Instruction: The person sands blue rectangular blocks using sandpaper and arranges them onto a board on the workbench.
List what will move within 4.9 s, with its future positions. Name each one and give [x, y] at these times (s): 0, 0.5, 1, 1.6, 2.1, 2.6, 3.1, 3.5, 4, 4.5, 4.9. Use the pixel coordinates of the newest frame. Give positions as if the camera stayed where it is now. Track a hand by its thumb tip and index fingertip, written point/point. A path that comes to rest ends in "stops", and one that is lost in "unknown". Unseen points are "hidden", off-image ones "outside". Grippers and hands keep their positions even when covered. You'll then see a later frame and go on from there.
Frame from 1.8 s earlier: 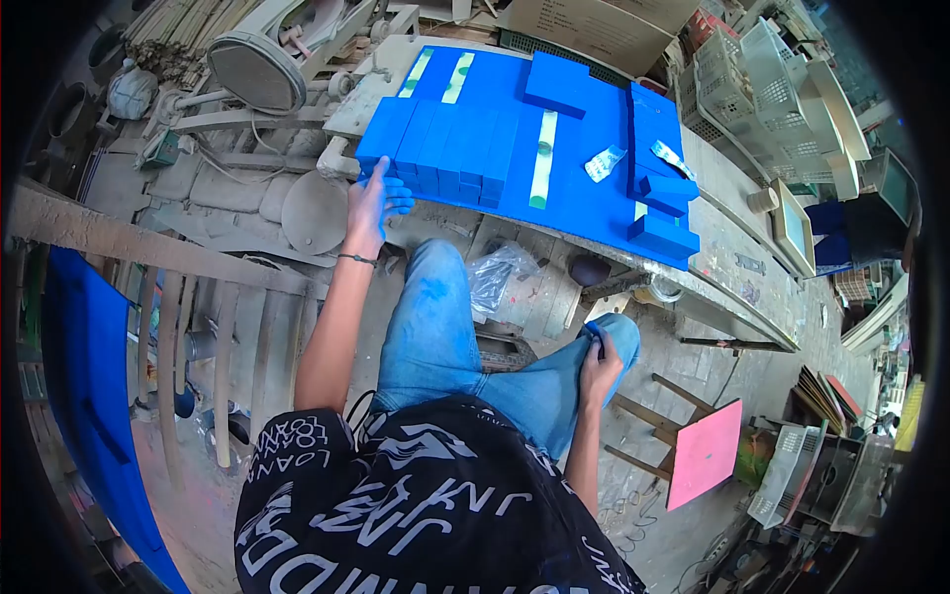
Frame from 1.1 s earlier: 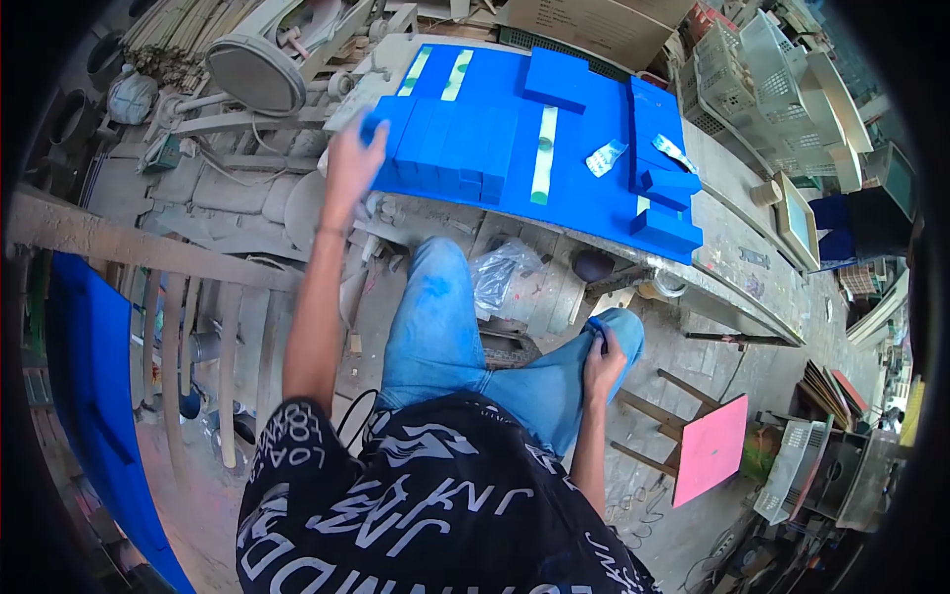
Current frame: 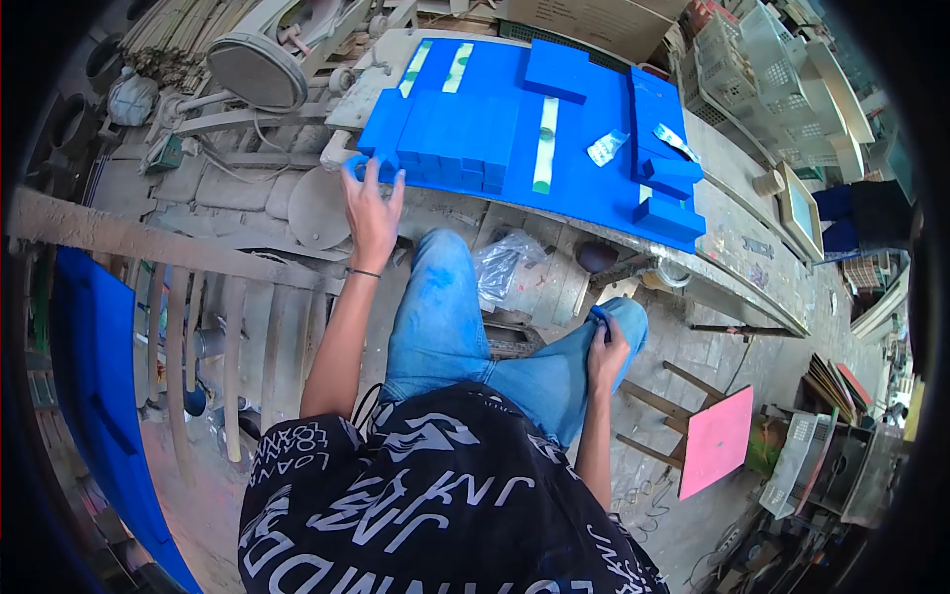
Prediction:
blue rectangular block: [390, 134] [395, 146] [395, 212] [603, 325] [601, 318] [615, 314] [625, 313] [608, 283] [492, 250] [405, 291] [404, 303]
folded blue-stained sandpaper: [601, 316] [603, 318] [607, 311] [542, 233] [546, 231] [554, 233] [556, 221] [549, 224] [583, 338] [579, 339] [586, 354]
left hand: [400, 171]/[377, 155] [372, 169]/[359, 161] [319, 170]/[326, 155] [492, 221]/[511, 215] [516, 235]/[516, 221] [525, 241]/[523, 224] [530, 247]/[519, 224] [525, 250]/[518, 219] [453, 243]/[451, 226] [375, 247]/[359, 243] [373, 283]/[387, 283]
right hand: [603, 326]/[604, 312] [606, 327]/[607, 313] [606, 324]/[607, 306] [533, 278]/[530, 240] [544, 279]/[539, 236] [551, 277]/[545, 235] [570, 269]/[551, 232] [570, 272]/[550, 234] [584, 351]/[584, 330] [580, 347]/[579, 331] [583, 365]/[582, 345]

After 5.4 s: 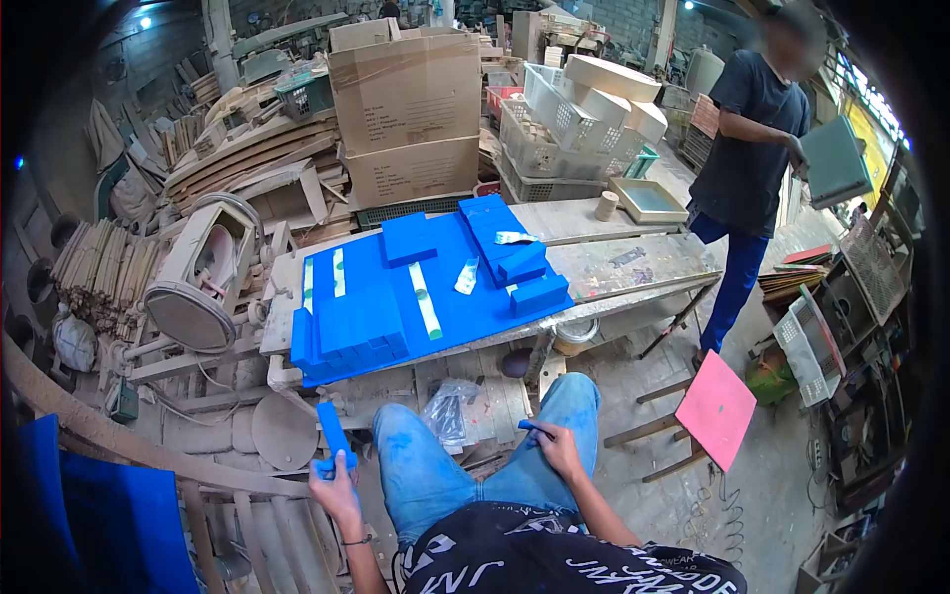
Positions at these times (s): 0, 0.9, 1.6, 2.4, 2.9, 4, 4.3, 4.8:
blue rectangular block: [334, 435] [299, 379] [307, 383] [310, 385] [303, 388] [305, 382] [311, 376] [317, 354]
left hand: [339, 450]/[334, 462] [302, 401]/[278, 405] [312, 408]/[298, 411] [311, 407]/[296, 412] [311, 408]/[301, 413] [310, 401]/[298, 404] [316, 398]/[301, 400] [326, 376]/[305, 375]

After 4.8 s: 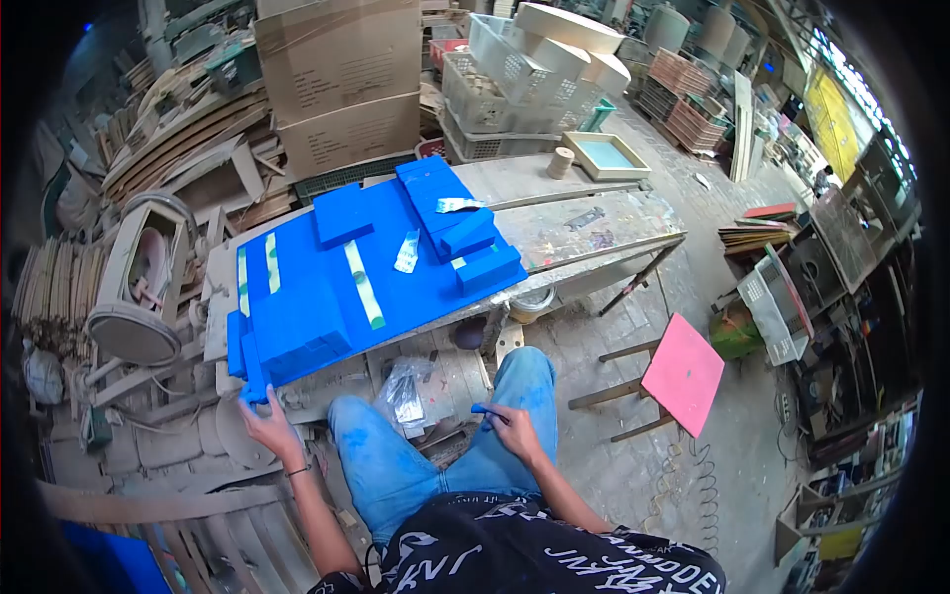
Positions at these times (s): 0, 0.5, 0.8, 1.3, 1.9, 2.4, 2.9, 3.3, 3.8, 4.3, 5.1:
blue rectangular block: [254, 367] [251, 354] [251, 348] [250, 339] stops
blue rectangular block: [347, 232] [347, 232] [347, 232] [347, 232] [347, 232] [347, 232] [341, 233] [342, 244] [379, 343] [391, 341] [351, 350]
folded blue-stained sandpaper: [484, 411] [483, 409] [484, 409] [481, 408] [484, 370] [438, 282] [426, 297] [416, 310] [402, 327] [414, 335] [360, 370]
left hand: [268, 388]/[247, 390] [267, 388]/[247, 373] [263, 375]/[249, 359] [262, 370]/[252, 346] [236, 350]/[221, 333] [224, 361]/[221, 349] [268, 455]/[275, 449] [266, 439]/[275, 435] [339, 390]/[333, 366] [378, 343]/[377, 322] [319, 333]/[349, 334]
right hand: [490, 416]/[480, 405] [491, 415]/[479, 405] [492, 414]/[480, 404] [490, 414]/[479, 400] [495, 380]/[485, 365] [452, 299]/[437, 278] [369, 242]/[356, 226] [361, 243]/[356, 226] [393, 365]/[394, 342] [396, 376]/[391, 353] [387, 418]/[360, 411]

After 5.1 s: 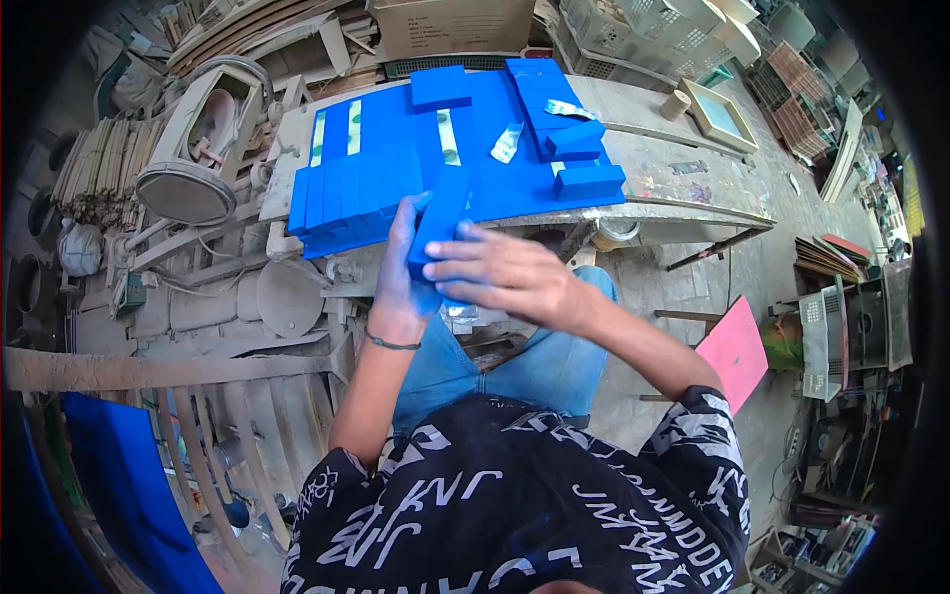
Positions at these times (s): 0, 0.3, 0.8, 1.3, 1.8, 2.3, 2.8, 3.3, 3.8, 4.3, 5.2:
blue rectangular block: [439, 220] [429, 224] [439, 234] [433, 241] [429, 249] [446, 280] [467, 277] [474, 277] [465, 272] [472, 253] [469, 253]
folded blue-stained sandpaper: [459, 238] [454, 299] [506, 219] [500, 221] [494, 223] [487, 225] [487, 262] [486, 299] hidden hidden [453, 309]
left hand: [412, 190]/[447, 199] [391, 193]/[429, 193] [420, 200]/[452, 232] [411, 208]/[441, 234] [409, 216]/[440, 236] [436, 245]/[469, 260] [456, 249]/[487, 264] [459, 250]/[486, 265] [444, 248]/[473, 255] [455, 219]/[488, 234] [458, 221]/[484, 217]
right hand: [474, 300]/[447, 284] [472, 304]/[442, 285] [526, 245]/[461, 190] [506, 283]/[434, 245] [492, 268]/[430, 233] [505, 262]/[484, 239] [526, 280]/[511, 259] [518, 304]/[501, 285] [512, 299]/[489, 279] [522, 263]/[495, 247] [504, 307]/[475, 292]

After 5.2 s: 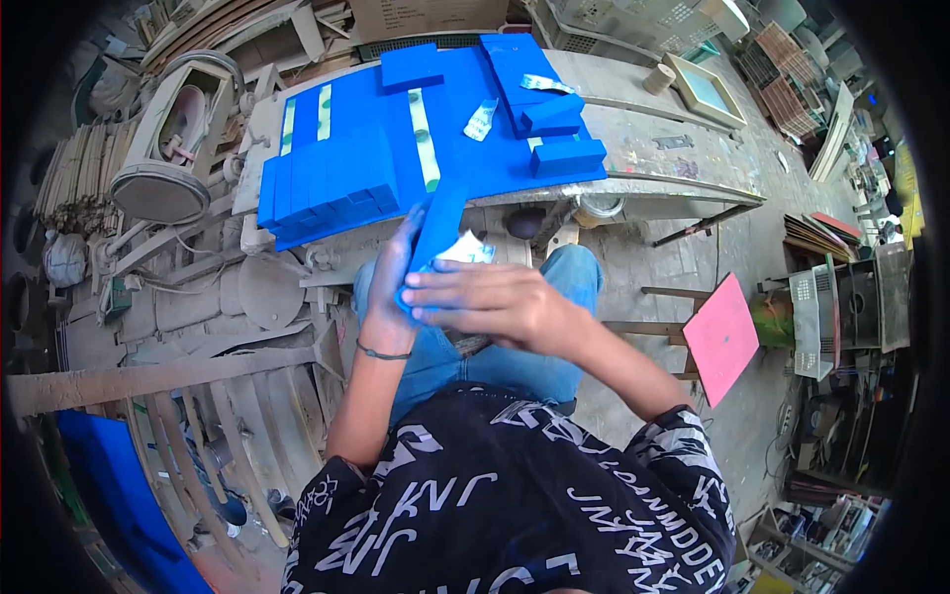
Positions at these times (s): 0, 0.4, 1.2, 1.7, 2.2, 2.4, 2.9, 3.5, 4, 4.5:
blue rectangular block: [436, 238] [435, 248] [433, 256] [429, 261] [426, 257] [430, 258] [403, 269] [411, 270] [419, 260] [406, 255]
folded blue-stained sandpaper: [417, 300] [452, 196] [457, 195] [451, 201] [470, 189] [462, 186] [425, 223] [435, 209] [413, 326] [477, 178]
left hand: [423, 204]/[450, 199] [417, 213]/[455, 206] [409, 224]/[443, 227] [404, 225]/[444, 228] [401, 223]/[440, 231] [402, 214]/[443, 214] [386, 208]/[434, 216] [395, 213]/[429, 227] [407, 204]/[436, 219] [397, 200]/[438, 216]
right hand: [472, 294]/[439, 281] [471, 244]/[438, 225] [481, 234]/[446, 215] [485, 239]/[445, 227] [508, 223]/[464, 204] [506, 204]/[469, 182] [466, 236]/[420, 226] [472, 235]/[425, 227] [463, 303]/[409, 311] [487, 206]/[472, 181]

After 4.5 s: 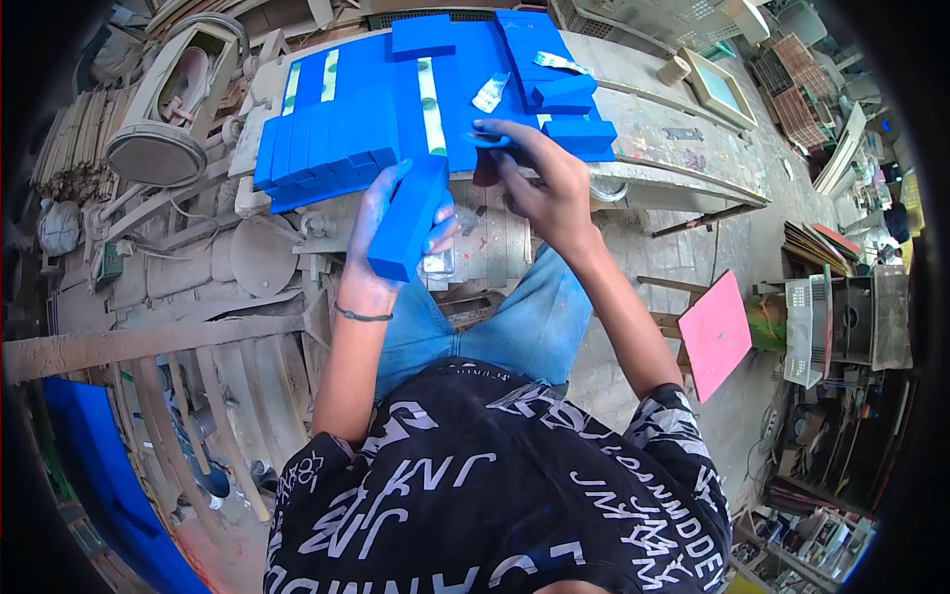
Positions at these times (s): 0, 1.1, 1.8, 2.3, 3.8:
blue rectangular block: [408, 217] [421, 237] [419, 235] [418, 243] [416, 249]
folded blue-stained sandpaper: [488, 141] [467, 156] [407, 241] [437, 186] [438, 187]
left hand: [403, 159]/[445, 178] [416, 179]/[450, 199] [395, 181]/[428, 186] [410, 189]/[437, 204] [384, 192]/[409, 197]
right hand: [497, 172]/[484, 143] [485, 217]/[448, 194] [473, 268]/[432, 254] [470, 246]/[430, 229] [467, 255]/[425, 243]

